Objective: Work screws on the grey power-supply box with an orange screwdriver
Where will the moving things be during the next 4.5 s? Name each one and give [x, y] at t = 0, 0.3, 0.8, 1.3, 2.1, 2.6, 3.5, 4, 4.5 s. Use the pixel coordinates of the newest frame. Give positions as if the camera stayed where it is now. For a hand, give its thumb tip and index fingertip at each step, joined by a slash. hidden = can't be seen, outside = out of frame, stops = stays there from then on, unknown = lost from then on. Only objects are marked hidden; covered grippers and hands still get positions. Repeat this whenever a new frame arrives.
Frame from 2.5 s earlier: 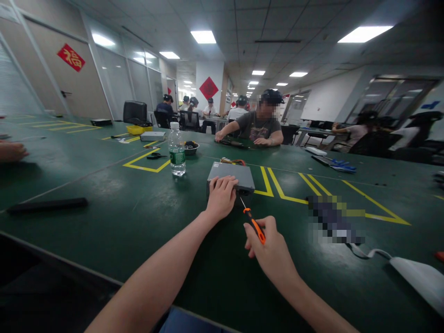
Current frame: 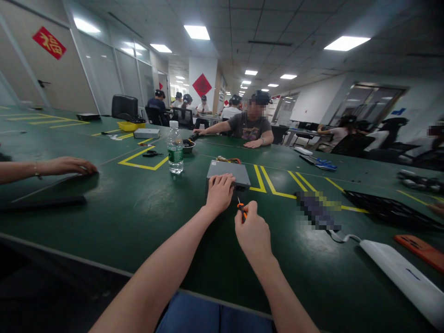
orange and black screwdriver: [243, 211] [247, 214] [269, 205] [271, 210] [264, 211] [256, 214] [259, 213] [260, 212] [257, 213]
right hand: [241, 212]/[242, 211] [248, 218]/[248, 217] [270, 207]/[268, 203] [273, 213]/[271, 211] [266, 216]/[263, 215] [253, 222]/[252, 221] [255, 229]/[255, 227] [258, 225]/[253, 218] [257, 227]/[245, 219]

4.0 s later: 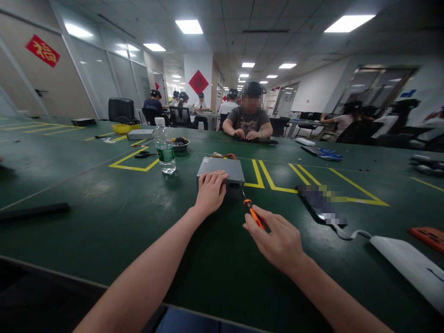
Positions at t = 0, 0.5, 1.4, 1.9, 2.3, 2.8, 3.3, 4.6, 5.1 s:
orange and black screwdriver: [252, 211] [248, 213] [242, 211] [247, 206] [247, 208] [248, 212] [243, 212] [251, 206] [253, 206]
left hand: [224, 185]/[230, 177] [224, 185]/[230, 177] [224, 183]/[229, 179] [221, 178]/[226, 181] [222, 180]/[226, 180] [218, 178]/[225, 181] [220, 180]/[225, 180] [229, 183]/[231, 185] [226, 180]/[226, 179]
right hand: [250, 226]/[245, 218] [249, 228]/[236, 220] [241, 231]/[233, 224] [247, 228]/[240, 215] [246, 224]/[244, 217] [246, 224]/[244, 214] [245, 230]/[236, 218] [252, 220]/[248, 209] [255, 216]/[252, 211]

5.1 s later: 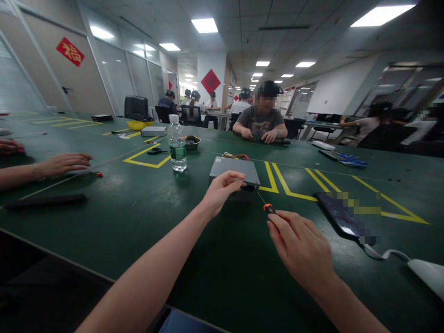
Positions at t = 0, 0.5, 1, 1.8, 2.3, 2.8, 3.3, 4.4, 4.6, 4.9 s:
orange and black screwdriver: [271, 213] [270, 213] [265, 217] [264, 218] [260, 221] [255, 218] [246, 215] [242, 218] stops
left hand: [240, 182]/[241, 181] [232, 177]/[241, 180] [235, 189]/[243, 178] [237, 189]/[243, 178] [238, 192]/[243, 178] [240, 194]/[243, 178] [239, 190]/[244, 178] [235, 184]/[243, 180] stops
right hand: [272, 224]/[269, 218] [270, 226]/[272, 221] [265, 226]/[268, 223] [262, 229]/[257, 222] [260, 235]/[254, 231] [254, 230]/[248, 225] [246, 240]/[240, 223] [241, 248]/[232, 232] [240, 249]/[239, 238] [243, 248]/[234, 230]

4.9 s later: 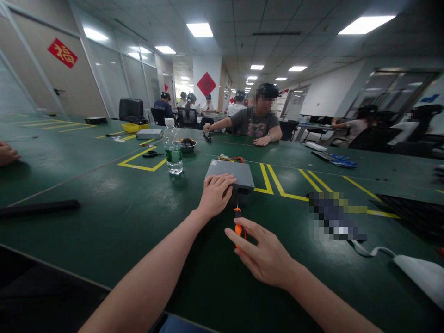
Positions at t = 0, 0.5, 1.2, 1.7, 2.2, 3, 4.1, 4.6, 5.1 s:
orange and black screwdriver: [238, 219] [243, 217] [241, 217] [238, 219] [248, 216] [266, 217] [266, 218] [251, 220] [247, 220]
right hand: [239, 250]/[229, 233] [245, 243]/[239, 224] [244, 245]/[239, 228] [241, 248]/[234, 233] [247, 234]/[243, 223] [267, 231]/[261, 225] [265, 233]/[259, 228] [247, 246]/[243, 226] [244, 250]/[237, 229]

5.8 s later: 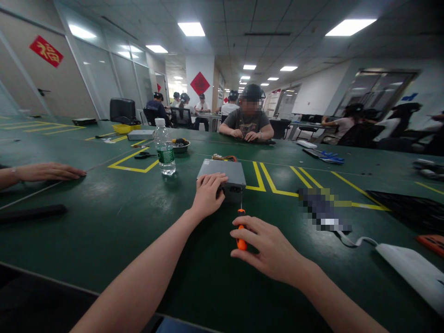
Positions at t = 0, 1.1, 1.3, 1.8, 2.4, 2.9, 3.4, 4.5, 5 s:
orange and black screwdriver: [241, 220] [249, 217] [245, 218] [248, 218] [246, 218] [250, 216] [240, 213] [227, 216] [224, 218]
right hand: [236, 253]/[234, 238] [248, 234]/[240, 229] [239, 240]/[236, 230] [241, 233]/[242, 229] [250, 230]/[240, 221] [248, 230]/[243, 225] [243, 229]/[237, 227] [224, 244]/[219, 226] [222, 246]/[214, 231]

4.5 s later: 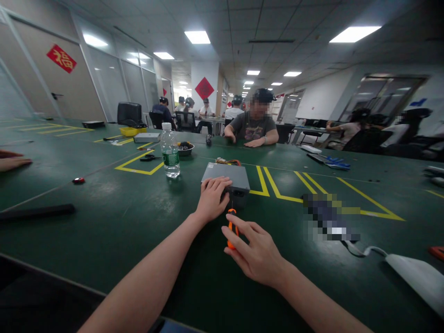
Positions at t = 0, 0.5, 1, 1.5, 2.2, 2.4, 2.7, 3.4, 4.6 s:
right hand: [228, 249]/[223, 231] [226, 251]/[218, 235] [226, 252]/[218, 233] [228, 252]/[221, 232] [231, 248]/[231, 238] [227, 255]/[222, 234] [228, 254]/[226, 238] [229, 254]/[222, 235] [228, 256]/[226, 234]

